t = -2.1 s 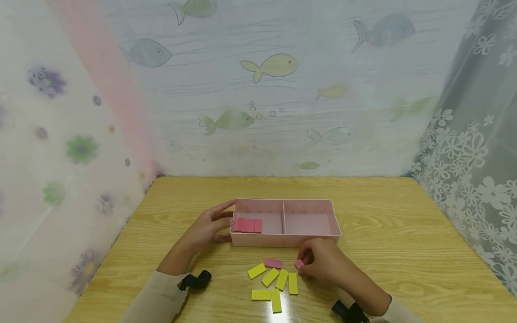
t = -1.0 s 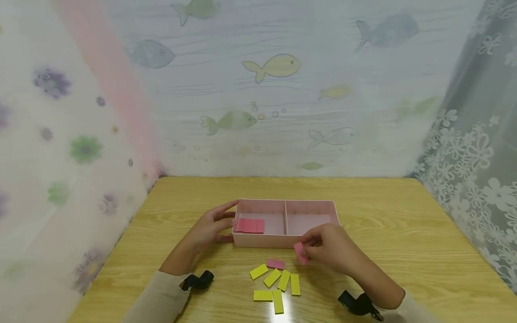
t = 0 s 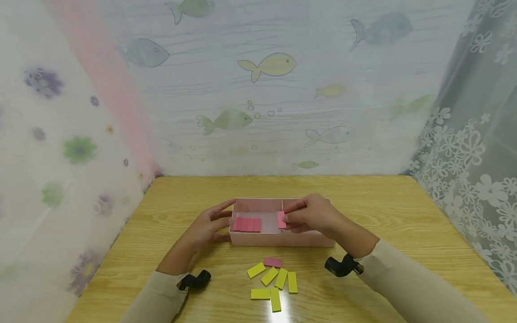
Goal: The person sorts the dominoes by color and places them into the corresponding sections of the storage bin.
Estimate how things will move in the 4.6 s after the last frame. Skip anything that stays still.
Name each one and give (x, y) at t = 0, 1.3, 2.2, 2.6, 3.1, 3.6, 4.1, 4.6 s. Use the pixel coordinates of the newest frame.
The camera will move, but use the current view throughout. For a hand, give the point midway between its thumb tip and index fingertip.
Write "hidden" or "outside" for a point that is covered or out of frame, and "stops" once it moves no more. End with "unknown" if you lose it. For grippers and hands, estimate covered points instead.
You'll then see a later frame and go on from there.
pink domino: (281, 220) (269, 208) (267, 212) (267, 213) (267, 214) (267, 223) stops
right hand: (281, 215) (269, 205) (265, 209) (264, 209) (265, 210) (266, 209) (252, 205) (243, 204)

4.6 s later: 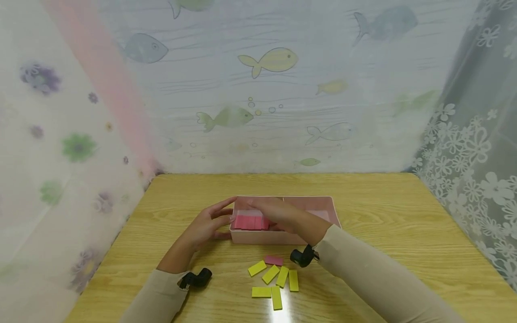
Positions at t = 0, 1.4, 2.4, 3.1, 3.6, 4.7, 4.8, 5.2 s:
right hand: (244, 203) (254, 209) (272, 231) (272, 249) (269, 258) stops

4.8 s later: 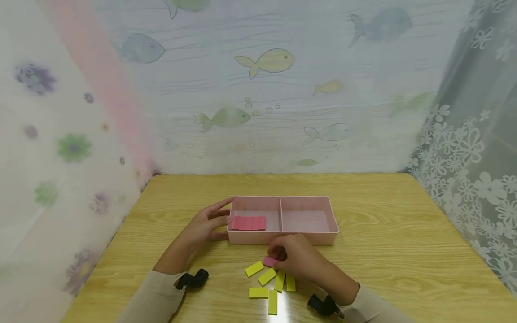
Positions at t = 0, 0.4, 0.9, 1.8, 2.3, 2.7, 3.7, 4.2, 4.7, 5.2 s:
pink domino: (270, 262) (271, 261) (271, 258) (270, 235) (271, 224) (271, 215) stops
right hand: (266, 261) (266, 259) (265, 257) (270, 231) (271, 220) (269, 212) stops

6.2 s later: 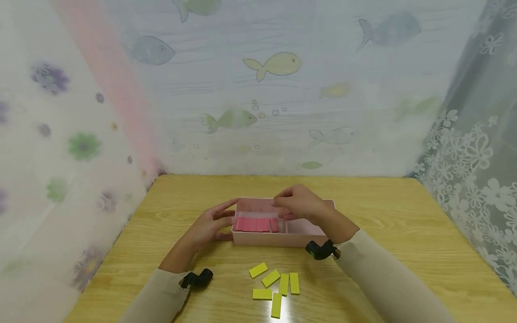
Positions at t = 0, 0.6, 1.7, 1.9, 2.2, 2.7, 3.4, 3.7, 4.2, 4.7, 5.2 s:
right hand: (269, 201) (259, 200) (250, 207) (250, 207) (249, 207) (256, 205) (294, 198) (307, 205) (317, 213) stops

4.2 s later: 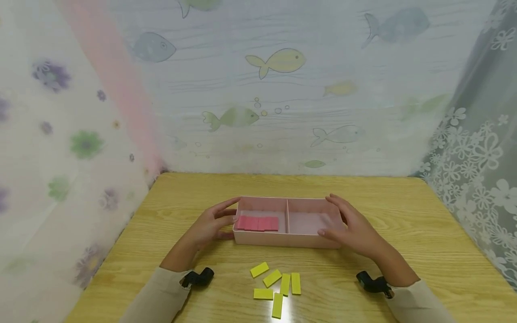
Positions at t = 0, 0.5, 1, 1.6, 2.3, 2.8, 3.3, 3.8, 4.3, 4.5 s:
yellow domino: (259, 269) (259, 269) (259, 269) (259, 269) (262, 269) (260, 269) (260, 263) (260, 264) (259, 259) (261, 257)
yellow domino: (277, 305) (277, 305) (277, 305) (277, 305) (276, 304) (273, 290) (271, 295) stops
left hand: (236, 207) (236, 205) (234, 204) (241, 216) (270, 273) (263, 273) (257, 267) (257, 266) (257, 258) (261, 254)

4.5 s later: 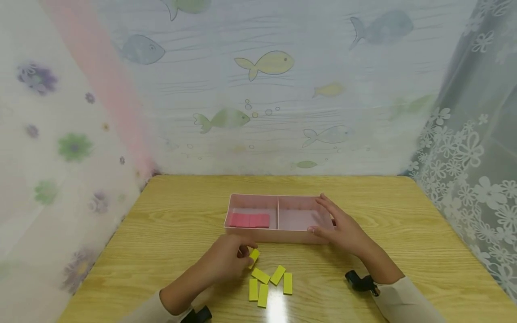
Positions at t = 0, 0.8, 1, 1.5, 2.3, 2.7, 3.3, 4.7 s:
yellow domino: (253, 257) (267, 224) (273, 216) (293, 204) (310, 207) (310, 211) (312, 213) (316, 222)
left hand: (253, 254) (265, 221) (271, 214) (291, 202) (308, 204) (308, 207) (310, 207) (318, 200)

